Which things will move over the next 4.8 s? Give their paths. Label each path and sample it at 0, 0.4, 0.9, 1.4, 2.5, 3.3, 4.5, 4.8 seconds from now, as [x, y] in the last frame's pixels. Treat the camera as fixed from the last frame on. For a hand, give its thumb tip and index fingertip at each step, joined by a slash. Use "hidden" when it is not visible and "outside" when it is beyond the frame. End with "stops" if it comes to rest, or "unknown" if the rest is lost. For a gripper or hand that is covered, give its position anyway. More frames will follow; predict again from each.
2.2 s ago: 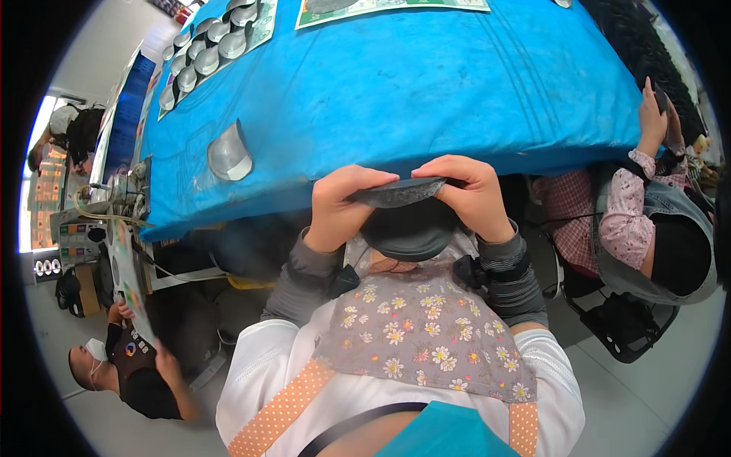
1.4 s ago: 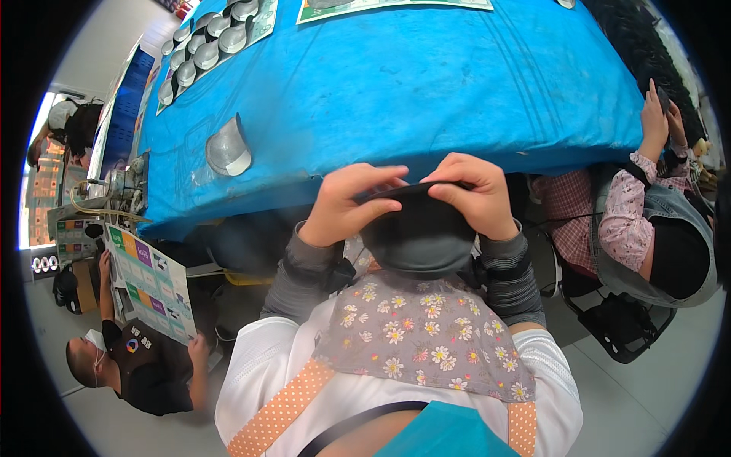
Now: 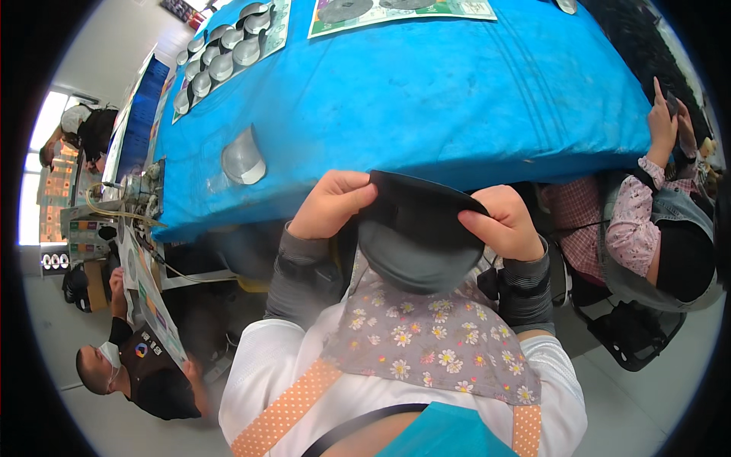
black molded pad with lining: [420, 232] [418, 227] [425, 223] [422, 235] [413, 116] [427, 112] [418, 154] [407, 196]
left hand: [375, 195]/[379, 195] [410, 217]/[396, 183] [387, 204]/[390, 152] [384, 199]/[384, 149] [404, 157]/[410, 176] [412, 161]/[414, 168] [394, 192]/[390, 195] [384, 217]/[388, 216]
right hand: [457, 223]/[481, 230] [439, 216]/[462, 223] [462, 205]/[482, 219] [463, 222]/[487, 229] [446, 150]/[439, 174] [441, 151]/[418, 173] [434, 169]/[429, 199] [439, 165]/[434, 189]

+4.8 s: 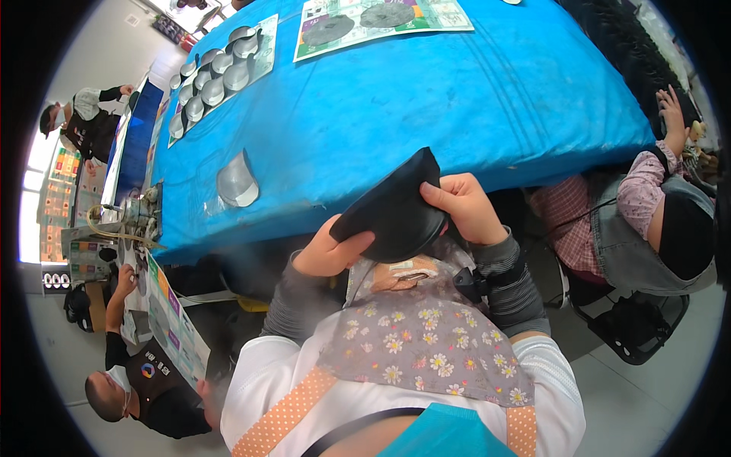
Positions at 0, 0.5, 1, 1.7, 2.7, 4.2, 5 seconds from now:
black molded pad with lining: [394, 211] [389, 223] [399, 229] [386, 220] hidden hidden hidden
curved black shell with glossy inside and white tip: [238, 182] [238, 182] [238, 182] [238, 182] [238, 182] [251, 167] [312, 161]
left hand: [372, 234]/[377, 232] [368, 234]/[375, 243] [381, 244]/[382, 260] [346, 229]/[357, 245] [331, 270]/[337, 280] [234, 157]/[241, 154] [287, 178]/[329, 131]
right hand: [423, 180]/[420, 203] [407, 200]/[402, 194] [413, 206]/[411, 187] [421, 175]/[410, 182] [434, 141]/[431, 151] [420, 155]/[417, 162] [410, 167]/[409, 161]

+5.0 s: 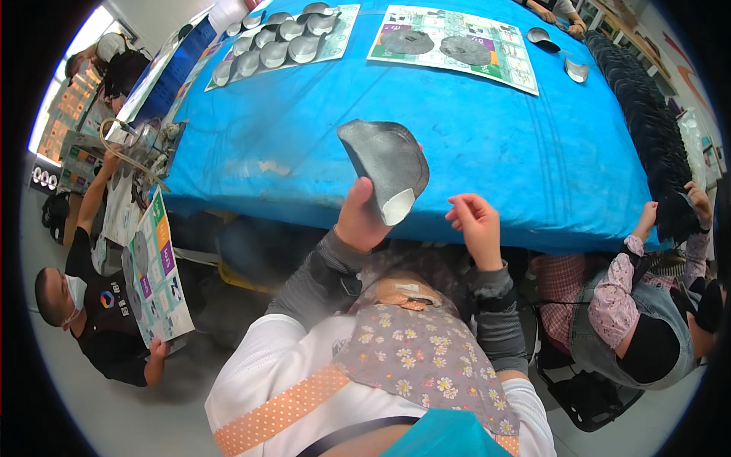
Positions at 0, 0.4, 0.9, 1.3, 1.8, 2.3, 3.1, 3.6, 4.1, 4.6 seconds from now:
curved black shell with glossy inside and white tip: [386, 167] [393, 183] [383, 191] [378, 197] [376, 197] [388, 186] [414, 171] stops
gray felt piece: [465, 50] [465, 50] [465, 50] [465, 50] [465, 50] [465, 50] [465, 50] [465, 50] [465, 50] [478, 69]
left hand: [358, 174]/[402, 143] [390, 212]/[409, 150] [378, 209]/[398, 151] [352, 206]/[388, 148] [389, 224]/[380, 147] [415, 242]/[418, 173] [369, 150]/[349, 124] [370, 153]/[362, 139] [372, 156]/[365, 144] [368, 154]/[364, 146]
right hand: [453, 202]/[451, 195] [407, 249]/[446, 177] [400, 258]/[431, 184] [399, 264]/[429, 188] [399, 261]/[439, 188] [407, 248]/[446, 184] [436, 181]/[457, 136] [421, 76]/[431, 57] [422, 67]/[432, 55] [472, 81]/[478, 70]

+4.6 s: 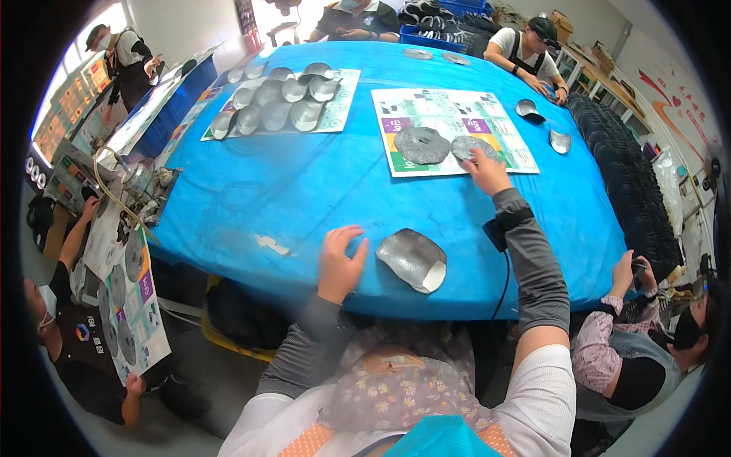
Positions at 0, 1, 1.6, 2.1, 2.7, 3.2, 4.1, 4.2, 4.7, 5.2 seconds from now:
gray felt piece: [473, 150] [575, 249] [577, 254] [578, 257] stops
round gray felt piece with dark tabs: [421, 145] [422, 143] [408, 149] [334, 173] [334, 230] [331, 236] stops
colorful printed board: [451, 129] [451, 129] [451, 129] [451, 129] [451, 129] [438, 128] [462, 136] [464, 138] [454, 151] [174, 72]
colorful printed board with several felt pieces: [131, 306] [131, 306] [131, 306] [131, 306] [131, 306] [131, 306] [131, 306] [262, 136] [299, 117] [418, 113]
left hand: [366, 239]/[362, 230] [419, 164]/[421, 150] [412, 156]/[411, 149] [329, 166]/[327, 157] [332, 246]/[328, 221] [379, 137]/[374, 139] [451, 175]/[445, 170] [444, 163]/[435, 148] [383, 143]/[388, 135] [170, 102]/[158, 96]
right hand: [466, 162]/[472, 150] [566, 261]/[572, 249] [563, 263]/[579, 252] [564, 265]/[575, 257] [519, 259]/[522, 250] [519, 260]/[520, 254] [357, 158]/[359, 163] [350, 153]/[345, 156] [452, 130]/[441, 123] [591, 208]/[580, 192]

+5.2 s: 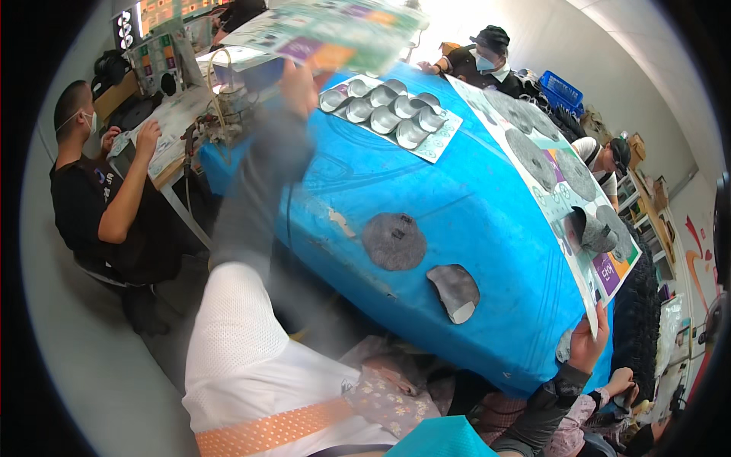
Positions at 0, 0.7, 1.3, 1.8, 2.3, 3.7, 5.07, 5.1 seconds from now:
curved black shell with glossy inside and white tip: [455, 292] [455, 292] [455, 292] [464, 299] [463, 306] [467, 299] stops
round gray felt piece with dark tabs: [394, 241] [394, 241] [394, 241] [394, 241] [419, 254] [470, 335] [534, 318] [534, 318]
colorful printed board: [326, 32] [257, 50] [257, 50] [257, 50] [257, 50] hidden hidden hidden
colorful printed board with several felt pieces: [554, 183] [523, 218] stops
left hand: [319, 54]/[307, 42] [340, 197]/[347, 194] [405, 298]/[410, 292] [372, 223]/[360, 206] [400, 237]/[397, 228] [470, 342]/[483, 308] [474, 321]/[481, 310] [477, 325]/[483, 316]
right hand: [601, 304]/[598, 289] [531, 276]/[531, 268] [446, 312]/[495, 278] [445, 318]/[497, 291] [467, 320]/[481, 304] [513, 329]/[512, 316] [533, 338]/[530, 324] [535, 339]/[531, 325]

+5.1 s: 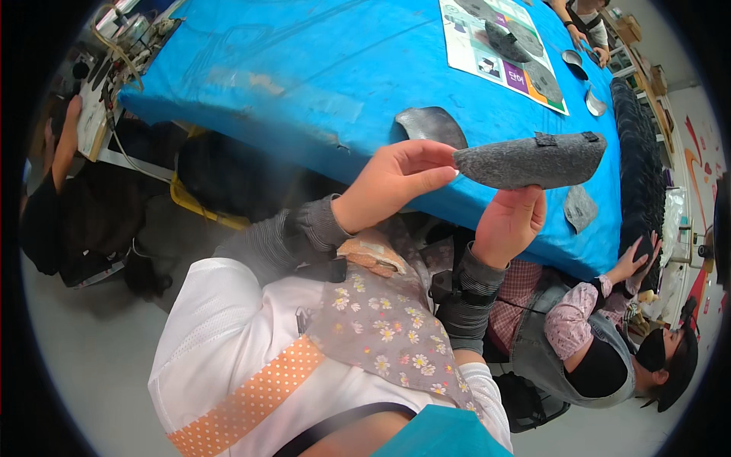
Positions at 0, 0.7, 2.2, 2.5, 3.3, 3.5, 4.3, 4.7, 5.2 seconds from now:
curved black shell with glossy inside and white tip: [432, 131] [432, 131] [432, 131] [432, 131] [407, 138] [440, 180] [453, 203] stops
round gray felt piece with dark tabs: [531, 161] [516, 160] [476, 153] [506, 150] [469, 175] [513, 167] [524, 211] stops
left hand: [447, 169]/[457, 156] [436, 161]/[440, 151] [410, 141]/[415, 144] [378, 128]/[385, 125] [398, 146]/[424, 113] [434, 215]/[445, 108] [436, 246]/[469, 139] unknown
right hand: [535, 191]/[528, 171] [522, 188]/[513, 169] [490, 179]/[482, 170] [513, 171]/[506, 168] [478, 185]/[474, 180] [494, 188]/[497, 182] [485, 206]/[489, 199] [477, 208]/[480, 196] [483, 205]/[483, 190]

